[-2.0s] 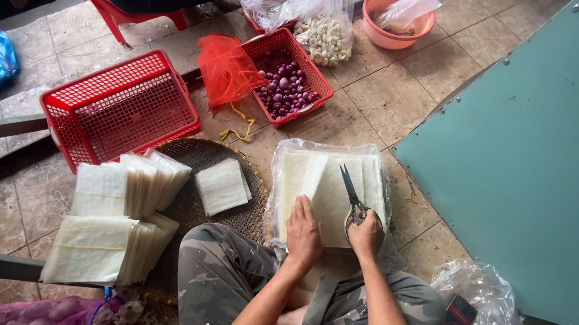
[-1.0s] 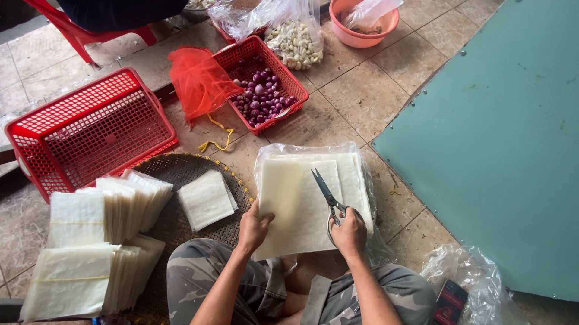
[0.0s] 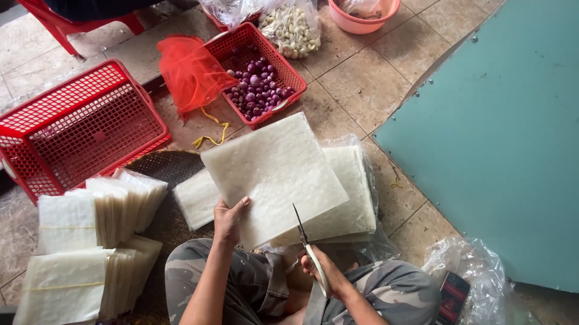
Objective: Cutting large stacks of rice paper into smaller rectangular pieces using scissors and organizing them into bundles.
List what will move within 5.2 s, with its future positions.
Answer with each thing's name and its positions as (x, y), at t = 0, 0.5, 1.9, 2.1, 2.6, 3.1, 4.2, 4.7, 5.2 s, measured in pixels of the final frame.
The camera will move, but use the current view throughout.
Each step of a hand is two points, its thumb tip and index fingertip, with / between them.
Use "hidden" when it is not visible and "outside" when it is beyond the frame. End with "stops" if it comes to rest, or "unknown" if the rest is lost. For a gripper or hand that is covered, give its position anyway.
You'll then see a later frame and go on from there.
large metal scissors: (306, 244) (306, 246) (306, 248) (307, 248) (306, 246) (305, 245) (307, 230) (306, 231) (307, 223)
thin stack of rice paper sheets: (274, 179) (278, 180) (287, 190) (290, 193) (291, 198) (292, 197) (295, 208) stops
left hand: (245, 201)/(242, 194) (248, 202)/(244, 195) (257, 212)/(256, 207) (259, 213)/(258, 208) (262, 216)/(258, 210) (262, 217)/(259, 212) (268, 222)/(264, 214) stops
right hand: (313, 248)/(302, 259) (300, 256)/(305, 269) (300, 260)/(305, 267) (301, 257)/(304, 266) (302, 258)/(306, 267) (303, 261)/(305, 269) (306, 230)/(297, 252) (303, 232)/(303, 255) (308, 223)/(293, 233)

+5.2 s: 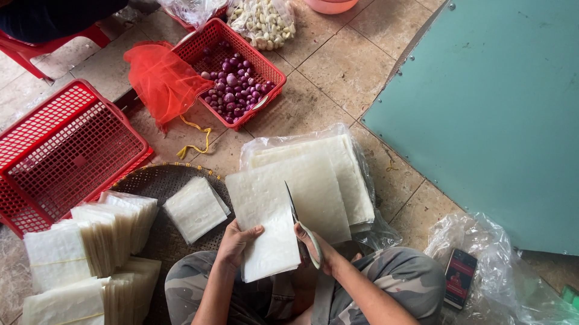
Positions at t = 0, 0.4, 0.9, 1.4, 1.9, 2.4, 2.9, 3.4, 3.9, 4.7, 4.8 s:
large metal scissors: (299, 224) (299, 227) (293, 213) (292, 206) (294, 205) (292, 199) (293, 184) (310, 193) (325, 201) (337, 190) (337, 188)
thin stack of rice paper sheets: (288, 212) (288, 215) (287, 214) (284, 218) (278, 223) (272, 223) (270, 224) (277, 228) (281, 222) (272, 224) (275, 224)
left hand: (260, 230)/(255, 221) (259, 230)/(255, 221) (260, 229)/(256, 219) (262, 231)/(258, 222) (261, 233)/(258, 222) (263, 232)/(260, 222) (265, 229)/(262, 221) (268, 235)/(267, 221) (268, 252)/(264, 245) (244, 239)/(240, 235) (252, 239)/(247, 234)
right hand: (299, 225)/(287, 236) (291, 229)/(294, 252) (289, 215)/(287, 236) (290, 206)/(284, 223) (287, 206)/(290, 222) (284, 199)/(293, 220) (289, 183)/(285, 199) (294, 223)/(294, 211) (299, 224)/(303, 219) (316, 211)/(321, 200) (317, 212)/(322, 201)

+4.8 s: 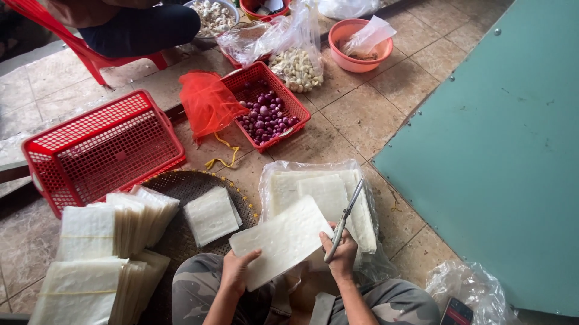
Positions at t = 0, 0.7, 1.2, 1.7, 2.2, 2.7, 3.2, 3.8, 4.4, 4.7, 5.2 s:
large metal scissors: (344, 217) (329, 259) (297, 267) (296, 265) (297, 261) (297, 268) (297, 264) (295, 260) (294, 252) (293, 251) (292, 243)
thin stack of rice paper sheets: (280, 242) (265, 211) (271, 218) (278, 221) (284, 226) (285, 232) (278, 242) (267, 245) (265, 246) stops
left hand: (256, 253)/(251, 248) (238, 224)/(234, 218) (243, 231)/(241, 225) (249, 234)/(248, 228) (255, 240)/(252, 234) (257, 240)/(254, 235) (260, 246)/(258, 240) stops
right hand: (322, 236)/(328, 228) (332, 269)/(322, 278) (302, 277)/(294, 284) (290, 276)/(302, 292) (293, 273)/(295, 284) (294, 282)/(301, 295) (292, 276)/(298, 284) (292, 275)/(295, 283) (291, 265)/(291, 273) (288, 262)/(291, 276) (293, 238)/(287, 265)

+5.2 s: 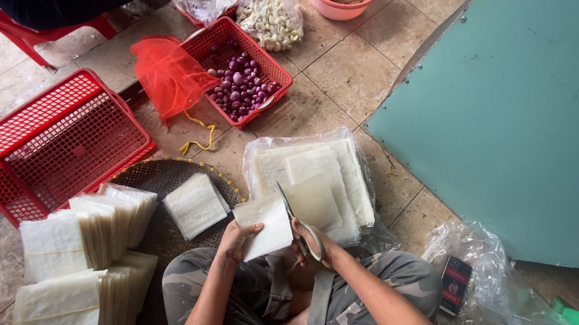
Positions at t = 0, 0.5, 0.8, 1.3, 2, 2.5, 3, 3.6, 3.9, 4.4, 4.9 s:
large metal scissors: (294, 220) (292, 215) (291, 215) (298, 215) (327, 195) (327, 193) (327, 192) (326, 190) (331, 193) (332, 192) (351, 187)
thin stack of rice paper sheets: (263, 226) (263, 226) (262, 226) (256, 222) (295, 207) (299, 206) (301, 204) (304, 206) (257, 196) (201, 200) (197, 201)
small square stack of rice paper: hidden (313, 206) (313, 206) (313, 206) (309, 214) (306, 211) (306, 208) (308, 210) (260, 200) (201, 203) (198, 204)
left hand: (260, 226)/(255, 219) (262, 224)/(254, 219) (262, 224)/(253, 219) (256, 222)/(245, 218) (308, 204)/(277, 195) (301, 205)/(282, 194) (299, 194)/(280, 189) (303, 200)/(293, 186) (249, 192)/(235, 184) (191, 194)/(170, 192) (299, 219)/(284, 206)
right hand: (294, 216)/(292, 243) (287, 212)/(291, 234) (287, 214)/(293, 234) (290, 216)/(297, 230) (329, 209)/(336, 209) (329, 208)/(335, 209) (328, 208)/(334, 207) (327, 207)/(333, 207) (330, 209)/(336, 211) (330, 209)/(337, 212) (350, 202)/(354, 204)

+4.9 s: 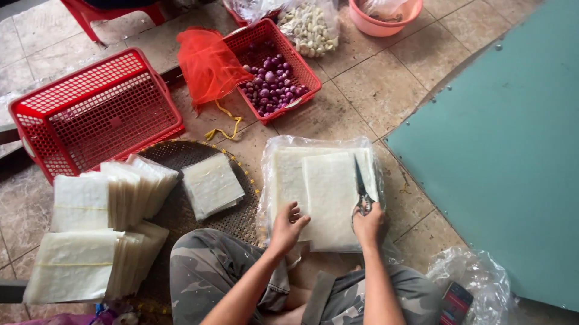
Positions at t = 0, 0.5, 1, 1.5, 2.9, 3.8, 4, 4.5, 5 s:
large metal scissors: (363, 195) (369, 197) (382, 193) (325, 204) (368, 186) (317, 242) (310, 238) stops
rectangular half stack of rice paper: (331, 200) (331, 200) (352, 209) (328, 222) (322, 207) (277, 178) (288, 189) (293, 193) (295, 194)
left hand: (308, 217)/(295, 203) (321, 216)/(308, 205) (323, 217)/(311, 205) (294, 215)/(270, 177) (290, 211)/(288, 207) (252, 201)/(250, 196) (261, 210)/(260, 204) (266, 213)/(265, 208) (268, 214)/(266, 209)
right hand: (360, 209)/(364, 212) (367, 214)/(372, 214) (365, 213)/(378, 211) (344, 206)/(343, 201) (351, 195)/(362, 198) (316, 250)/(312, 255) (314, 244)/(305, 251) (303, 250)/(314, 263) (308, 256)/(315, 267)

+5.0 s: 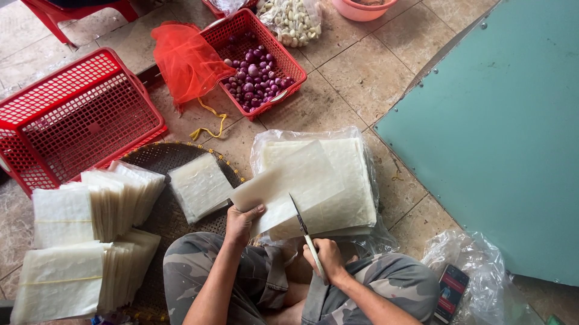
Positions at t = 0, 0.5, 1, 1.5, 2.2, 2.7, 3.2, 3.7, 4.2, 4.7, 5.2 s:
large metal scissors: (305, 233) (306, 231) (304, 230) (304, 226) (302, 217) (300, 218) (298, 213) (296, 205) (297, 206) (334, 187) (335, 180)
rectangular half stack of rice paper: (287, 188) (291, 195) (286, 196) (283, 205) (272, 210) (270, 212) (268, 211) (268, 212) (268, 213) (285, 208) (313, 200)
left hand: (262, 209)/(259, 205) (266, 214)/(263, 212) (264, 215)/(260, 211) (266, 218)/(263, 213) (266, 222)/(263, 214) (265, 220)/(262, 212) (263, 219)/(261, 212) (267, 219)/(261, 212) (267, 217)/(260, 211) (282, 212)/(276, 204) (320, 204)/(304, 199)
right hand: (305, 248)/(313, 259) (305, 246)/(310, 253) (302, 244)/(309, 255) (302, 239)/(305, 249) (299, 230)/(296, 240) (296, 230)/(298, 242) (300, 209)/(290, 229) (293, 203)/(289, 219) (293, 204)/(292, 223) (322, 199)/(326, 206) (340, 194)/(345, 193)

